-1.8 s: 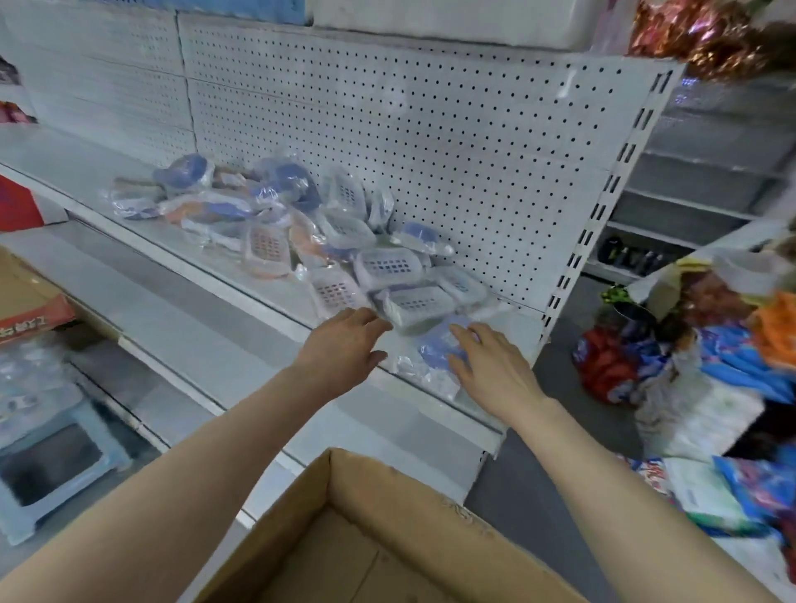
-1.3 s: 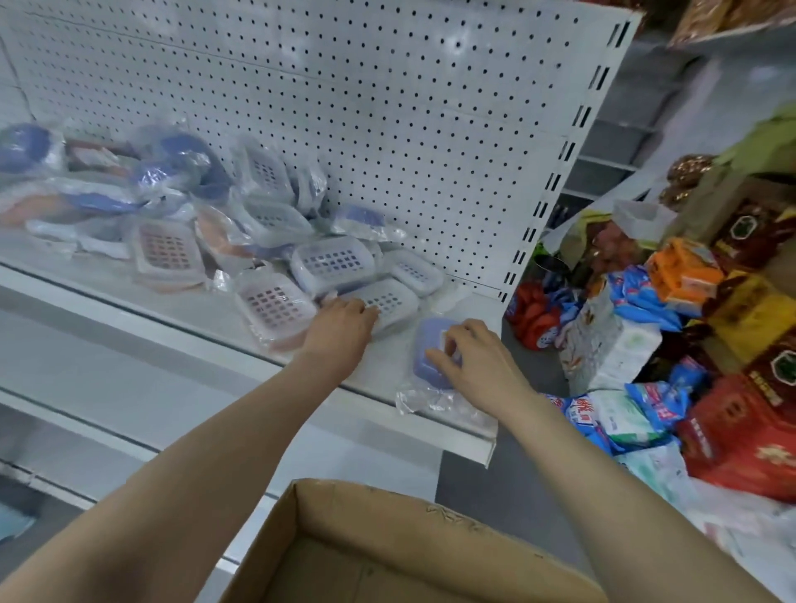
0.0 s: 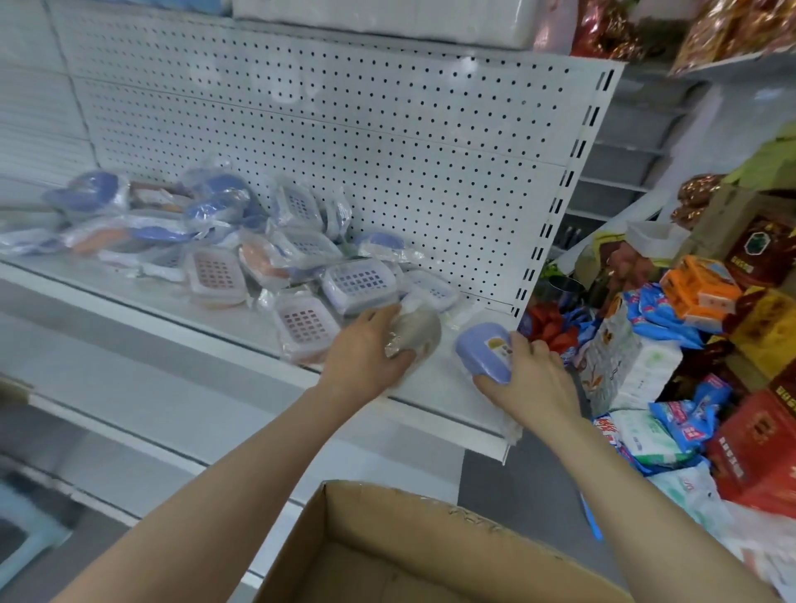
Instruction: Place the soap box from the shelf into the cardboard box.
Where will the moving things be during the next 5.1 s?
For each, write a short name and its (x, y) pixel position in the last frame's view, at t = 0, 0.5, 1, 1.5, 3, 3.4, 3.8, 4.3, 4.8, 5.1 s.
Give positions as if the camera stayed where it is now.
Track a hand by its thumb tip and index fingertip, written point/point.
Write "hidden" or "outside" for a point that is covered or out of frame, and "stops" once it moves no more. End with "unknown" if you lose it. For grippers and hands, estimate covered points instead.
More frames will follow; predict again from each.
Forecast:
grey soap box: (412, 333) (329, 554) outside outside outside outside outside stops
blue soap box: (485, 352) (445, 485) (100, 533) outside outside outside outside stops
left hand: (409, 351)/(393, 305) (336, 564)/(299, 499) outside outside outside outside outside outside outside outside
right hand: (479, 373)/(512, 335) (440, 542)/(474, 472) outside/(130, 515) outside outside outside outside outside outside outside

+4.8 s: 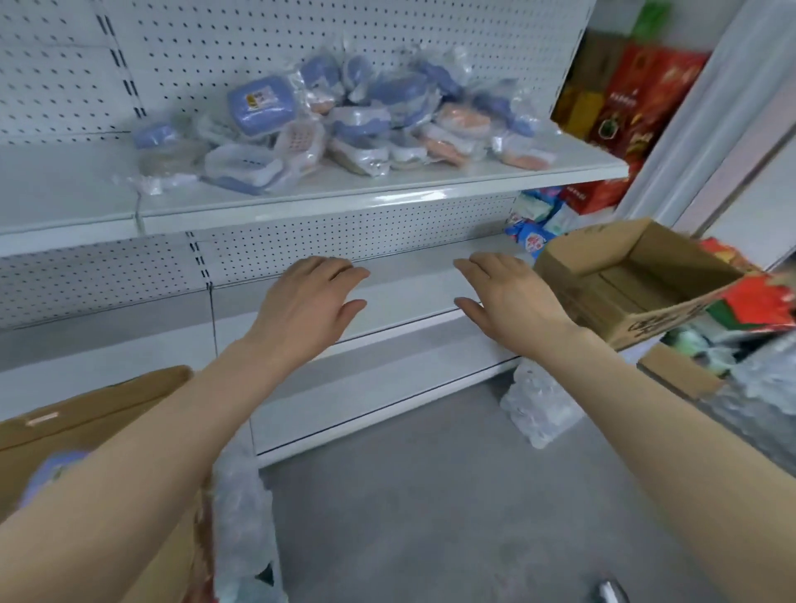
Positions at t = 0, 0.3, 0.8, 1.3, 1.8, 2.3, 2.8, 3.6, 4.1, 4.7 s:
blue soap box: (438, 72) (438, 72) (438, 72) (438, 72) (455, 70) (460, 96) (464, 63) (315, 198) (187, 418) (68, 582)
blue soap box: (495, 92) (495, 92) (495, 92) (495, 92) (488, 92) (496, 91) (498, 64) (349, 153) (235, 343) (144, 488)
left hand: (357, 303)/(358, 273) (449, 242)/(450, 212) (471, 134)/(471, 107) (504, 114)/(509, 89) (455, 47)/(431, 31) (468, 108)/(462, 62) (474, 80)/(462, 33) (338, 224)/(285, 179) (222, 425)/(144, 445) (101, 593)/outside
right hand: (465, 303)/(471, 265) (532, 246)/(537, 217) (537, 147)/(543, 121) (534, 98)/(538, 78) (500, 97)/(503, 79) (496, 93)/(505, 83) (505, 66)/(509, 51) (381, 171)/(374, 134) (267, 341)/(244, 319) (153, 473)/(124, 466)

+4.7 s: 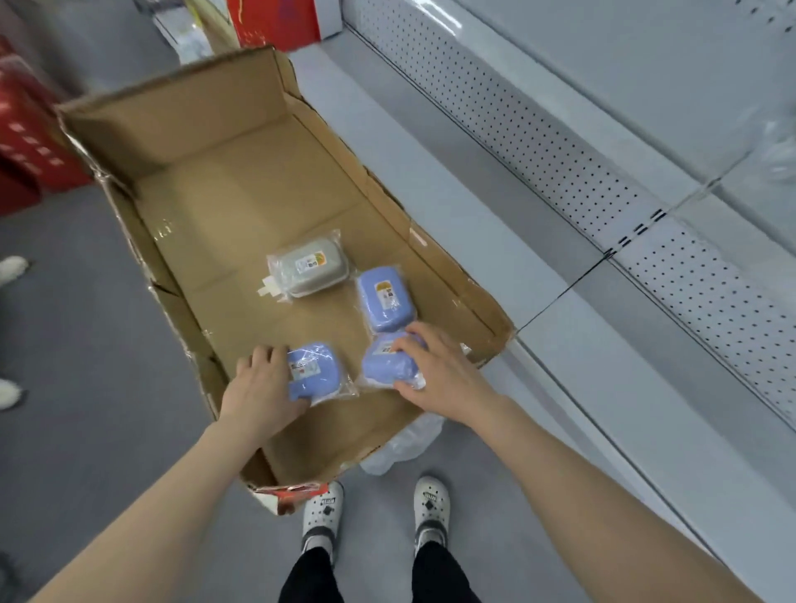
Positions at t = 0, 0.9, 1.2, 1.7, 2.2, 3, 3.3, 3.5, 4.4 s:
blue soap box: (392, 359) (404, 324) stops
left hand: (311, 397)/(285, 350) (346, 356)/(357, 324) (422, 371)/(446, 343) outside unknown
right hand: (402, 382)/(400, 350) (449, 363)/(453, 332) (560, 450)/(584, 409) outside unknown

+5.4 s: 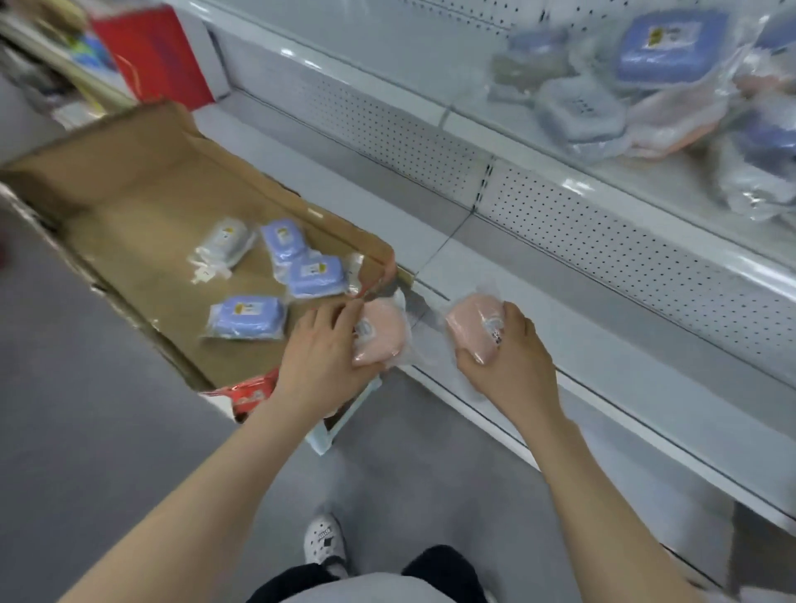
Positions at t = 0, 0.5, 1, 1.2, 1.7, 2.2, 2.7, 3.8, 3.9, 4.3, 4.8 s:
pink soap box: (377, 331) (219, 291) (184, 284) (194, 281) (205, 279) (192, 284) stops
pink soap box: (476, 326) (306, 255) (236, 252) (247, 253) (248, 246) (259, 251) stops
left hand: (382, 365)/(356, 313) (232, 307)/(197, 289) (189, 302)/(167, 271) (195, 298)/(184, 267) (204, 300)/(208, 263) (218, 248)/(233, 226) (458, 277)/(483, 245) outside outside outside outside
right hand: (458, 352)/(502, 308) (294, 269)/(329, 239) (232, 261)/(246, 232) (249, 266)/(251, 237) (256, 258)/(259, 235) (299, 250)/(302, 213) (571, 332)/(603, 291) outside outside outside outside

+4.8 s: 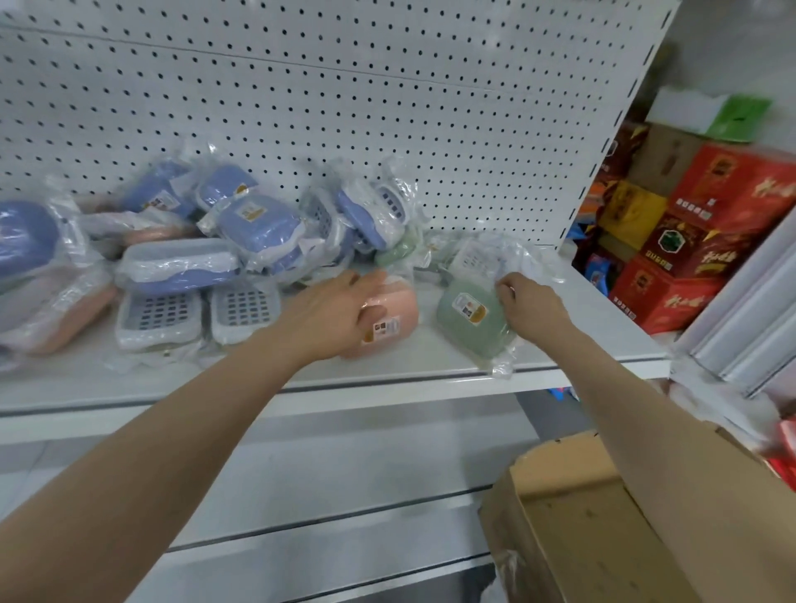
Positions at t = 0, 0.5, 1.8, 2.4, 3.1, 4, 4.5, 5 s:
pink soap box: (381, 318) (378, 317) outside outside outside outside stops
green soap box: (474, 318) (469, 309) outside outside outside hidden hidden hidden
left hand: (380, 307)/(384, 271) (381, 351)/(375, 281) outside unknown
right hand: (504, 281)/(502, 288) (465, 346)/(484, 284) outside outside outside outside (117, 574)/(118, 497) (433, 389)/(436, 340)

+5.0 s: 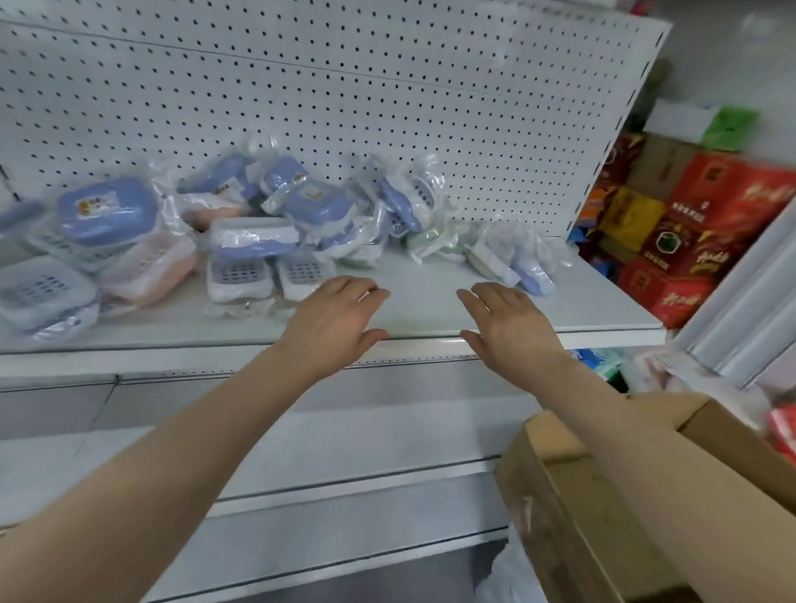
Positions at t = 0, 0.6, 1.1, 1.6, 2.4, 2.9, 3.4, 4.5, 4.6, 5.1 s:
grey soap box: (493, 255) (493, 255) (497, 252) (502, 260) (476, 285) (416, 304) (19, 526) outside outside outside
blue soap box: (532, 267) (532, 267) (535, 255) (565, 271) (538, 273) (471, 281) (177, 410) outside outside outside
left hand: (379, 339)/(378, 297) (458, 286)/(471, 253) (471, 277)/(482, 262) (495, 245)/(491, 206) (485, 301)/(461, 258) (435, 333)/(391, 280) (53, 577)/outside outside outside outside
right hand: (470, 337)/(472, 297) (530, 283)/(541, 249) (534, 263)/(549, 258) (586, 258)/(600, 269) (543, 286)/(556, 258) (481, 310)/(488, 267) (191, 459)/(183, 391) outside outside outside

